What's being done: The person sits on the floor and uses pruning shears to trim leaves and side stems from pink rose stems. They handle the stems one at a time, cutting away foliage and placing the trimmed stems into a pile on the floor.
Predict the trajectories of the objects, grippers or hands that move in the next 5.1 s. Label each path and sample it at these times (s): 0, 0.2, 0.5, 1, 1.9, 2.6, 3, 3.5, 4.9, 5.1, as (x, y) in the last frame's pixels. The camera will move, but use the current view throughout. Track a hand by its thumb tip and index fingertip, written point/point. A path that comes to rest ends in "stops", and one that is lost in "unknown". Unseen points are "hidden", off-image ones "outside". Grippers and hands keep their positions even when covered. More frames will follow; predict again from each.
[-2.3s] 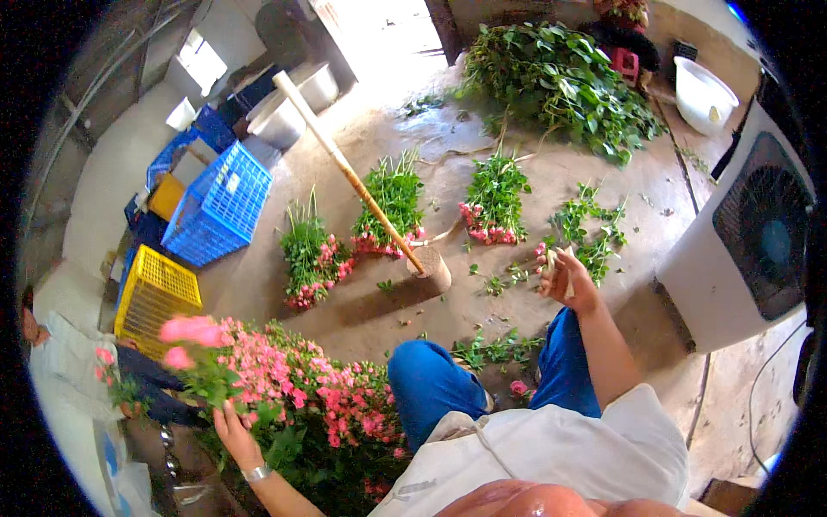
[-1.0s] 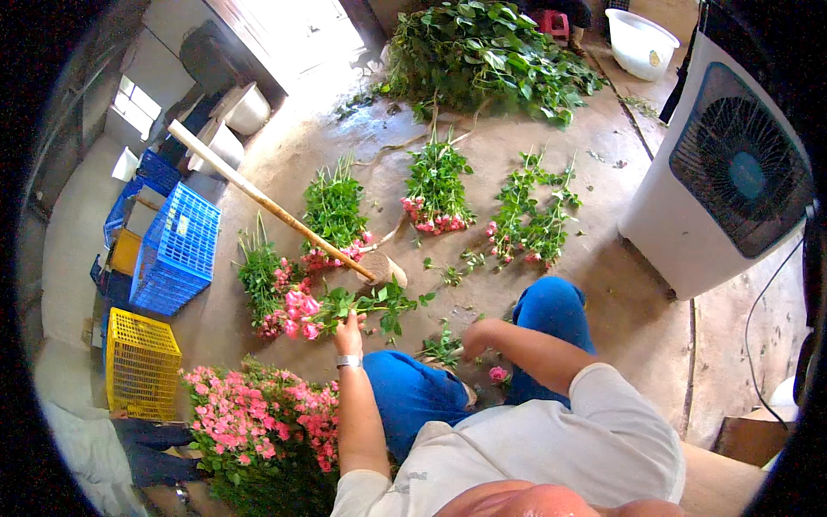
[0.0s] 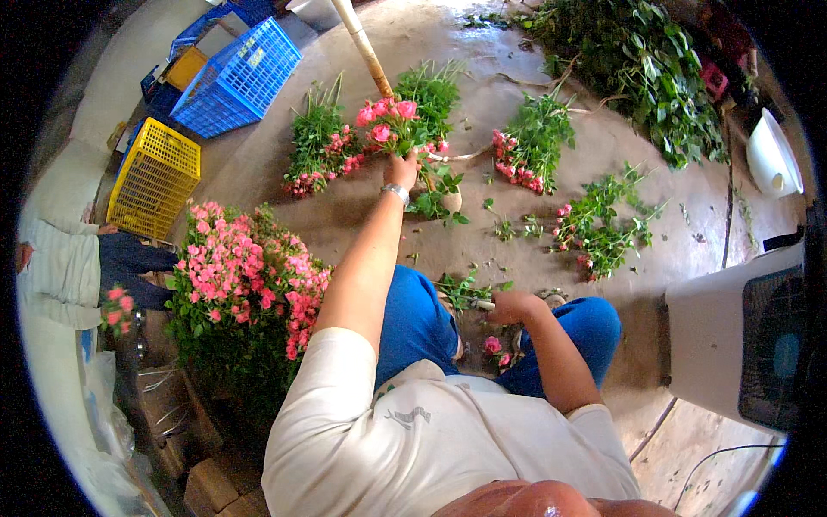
pruning shears with cream handles: (481, 304) (476, 304) (471, 304) (464, 305) (528, 225) (538, 208) (549, 198) (575, 196) (500, 244) (513, 253)
pink rose stem: (407, 149) (396, 149) (402, 160) (570, 149) hidden hidden hidden hidden hidden hidden
pink rose stem: hidden hidden hidden hidden hidden (267, 376) (170, 309) (287, 154) (575, 173) hidden
left hand: (415, 151)/(410, 156) (405, 150)/(402, 159) (419, 161)/(420, 174) (571, 188)/(557, 189) (280, 367)/(276, 361) (270, 368)/(267, 365) (187, 324)/(192, 318) (296, 144)/(308, 137) (559, 209)/(557, 192) (480, 254)/(478, 245)
right hand: (489, 319)/(498, 308) (485, 318)/(496, 312) (480, 321)/(492, 314) (470, 322)/(480, 314) (534, 253)/(539, 249) (534, 218)/(541, 229) (540, 211)/(534, 217) (560, 211)/(555, 219) (500, 259)/(512, 259) (514, 270)/(520, 259)

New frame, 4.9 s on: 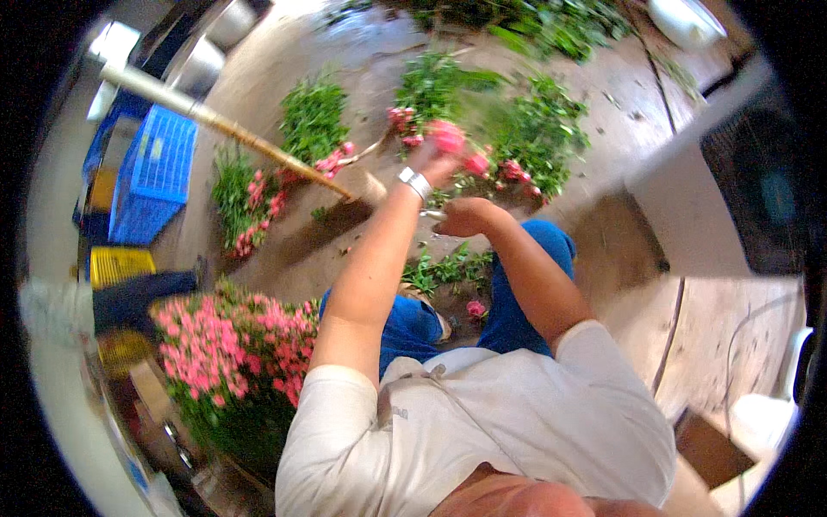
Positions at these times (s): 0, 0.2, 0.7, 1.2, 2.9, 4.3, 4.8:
pruning shears with cream handles: (434, 215) (450, 218) (453, 195) (480, 188) (440, 171) (436, 218) (468, 200)
left hand: (472, 159)/(466, 143) (403, 238)/(400, 230) (289, 407)/(287, 402) (305, 399)/(293, 390) (324, 175)/(315, 181) (286, 398)/(274, 389) (306, 403)/(294, 389)
right hand: (438, 230)/(453, 224) (456, 234)/(461, 221) (462, 212)/(477, 210) (481, 202)/(496, 205) (438, 189)/(452, 185) (445, 237)/(457, 225) (470, 218)/(475, 214)

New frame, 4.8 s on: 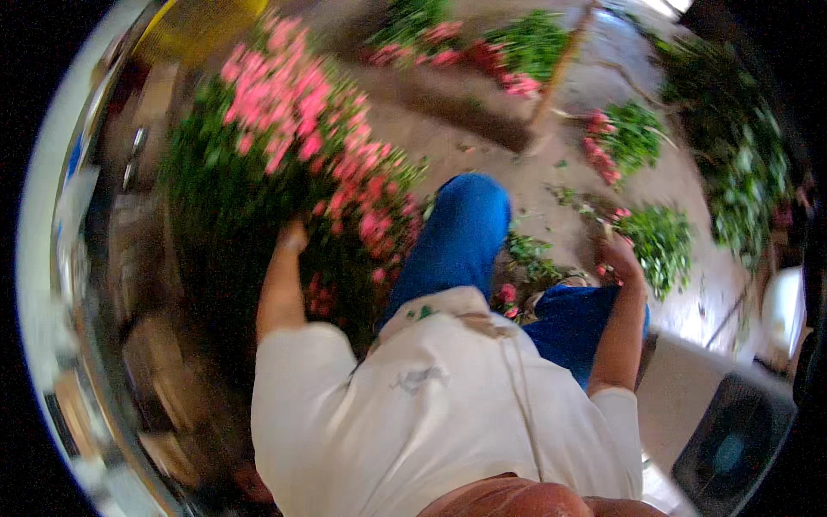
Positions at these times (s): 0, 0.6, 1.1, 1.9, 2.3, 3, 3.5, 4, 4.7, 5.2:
pruning shears with cream handles: (603, 226) (603, 219) (605, 216) (611, 210) (630, 210) (592, 137) (610, 148) (601, 144) (602, 162) (591, 153)
pink rose stem: hidden (267, 192) (280, 193) (181, 31) hidden (521, 34) (557, 52) (521, 43) (510, 53) (513, 56)
left hand: (299, 236)/(298, 214) (276, 201)/(257, 183) (265, 205)/(265, 198) (140, 2)/outside unknown
right hand: (595, 239)/(595, 238) (599, 235)/(599, 236) (605, 236)/(602, 233) (603, 219)/(603, 219) (619, 217)/(614, 218) (601, 157)/(558, 161) (598, 181)/(562, 178) (615, 175)/(567, 183) (615, 191)/(552, 207) (610, 180)/(553, 200)

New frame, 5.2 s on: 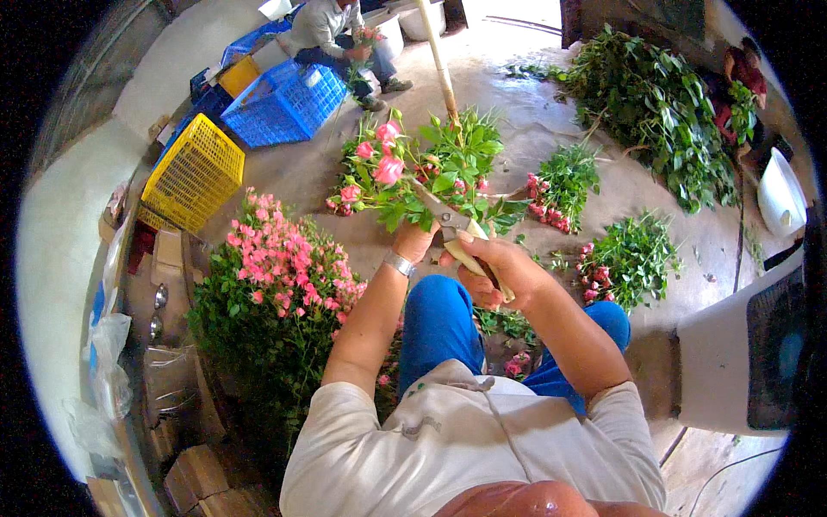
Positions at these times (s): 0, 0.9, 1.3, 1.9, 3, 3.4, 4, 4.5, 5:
pruning shears with cream handles: (451, 222) (444, 219) (444, 223) (482, 203) (486, 204) (486, 205) (484, 206) (499, 219) (472, 241)
pink rose stem: (416, 178) (412, 182) (412, 188) (408, 185) (410, 189) (411, 188) (420, 195) (420, 226) (417, 230)
left hand: (443, 213)/(449, 211) (443, 222)/(453, 218) (438, 222)/(448, 213) (439, 212)/(442, 203) (438, 214)/(439, 200) (442, 213)/(444, 200) (430, 223)/(431, 216) (418, 214)/(415, 195) (423, 209)/(422, 191)
right hand: (470, 231)/(443, 263) (459, 228)/(434, 262) (463, 235)/(440, 270) (503, 215)/(461, 242) (507, 215)/(468, 244) (507, 219)/(473, 248) (501, 223)/(467, 251) (521, 217)/(484, 246) (491, 247)/(463, 281)

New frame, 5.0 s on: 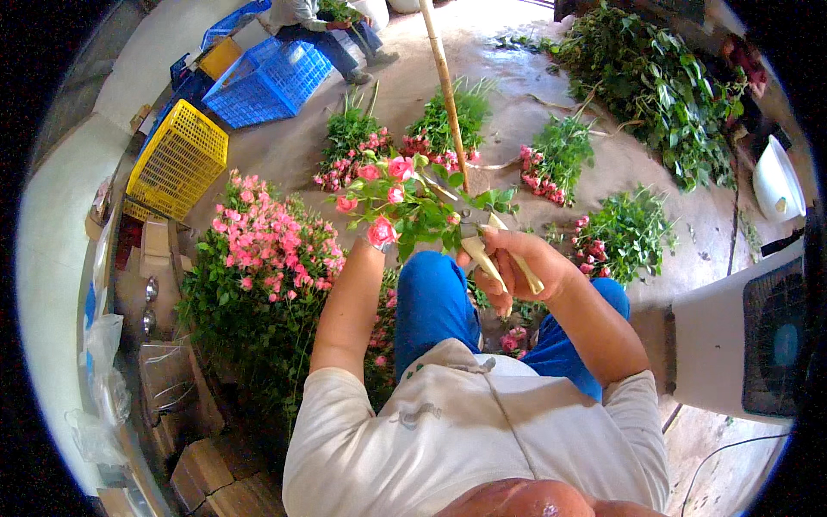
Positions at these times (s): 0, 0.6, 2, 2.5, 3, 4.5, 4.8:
pruning shears with cream handles: (470, 218) (481, 211) (643, 276) (642, 286) (635, 267) (638, 266) (640, 272)
pink rose stem: (408, 207) (410, 197) (455, 86) (537, 158) hidden hidden hidden
pink rose stem: hidden hidden hidden hidden hidden (245, 163) (442, 151)
left hand: (414, 184)/(411, 165) (419, 192)/(420, 174) (470, 107)/(477, 107) (488, 249)/(489, 246) (308, 339)/(305, 335) (259, 138)/(273, 149) (441, 150)/(438, 149)
right hand: (491, 225)/(462, 262) (502, 216)/(469, 247) (647, 290)/(625, 280) (650, 287)/(629, 276) (643, 268)/(619, 263) (641, 279)/(618, 270) (643, 282)/(619, 275)

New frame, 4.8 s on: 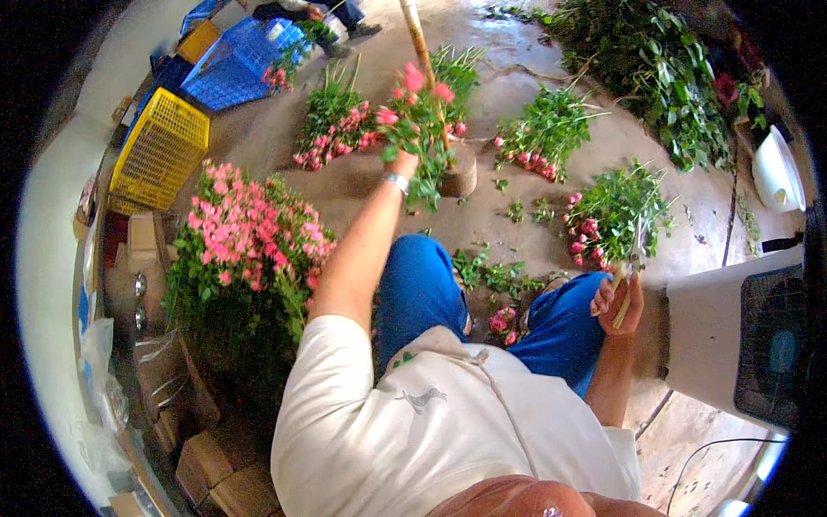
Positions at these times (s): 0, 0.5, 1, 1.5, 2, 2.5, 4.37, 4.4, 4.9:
pruning shears with cream handles: (633, 264) (633, 262) (629, 262) (626, 268) (627, 285) (626, 266) (614, 260) (612, 263) (572, 223)
pink rose stem: (416, 129) (437, 134) (477, 110) (575, 79) hidden hidden hidden hidden hidden
pink rose stem: (274, 284) (274, 284) (274, 284) (274, 284) (274, 284) (310, 323) (495, 86) (523, 82) (552, 135)
left hand: (414, 129)/(412, 127) (444, 137)/(436, 146) (484, 130)/(485, 122) (572, 112)/(565, 93) (280, 261)/(279, 263) (309, 305)/(300, 309) (503, 100)/(505, 94) (523, 95)/(524, 90) (543, 159)/(552, 149)
right hand: (636, 274)/(610, 265) (636, 277)/(613, 268) (633, 278)/(606, 269) (629, 287)/(598, 280) (631, 285)/(608, 284) (633, 275)/(607, 271) (620, 285)/(586, 283) (620, 287)/(586, 283) (586, 245)/(542, 261)

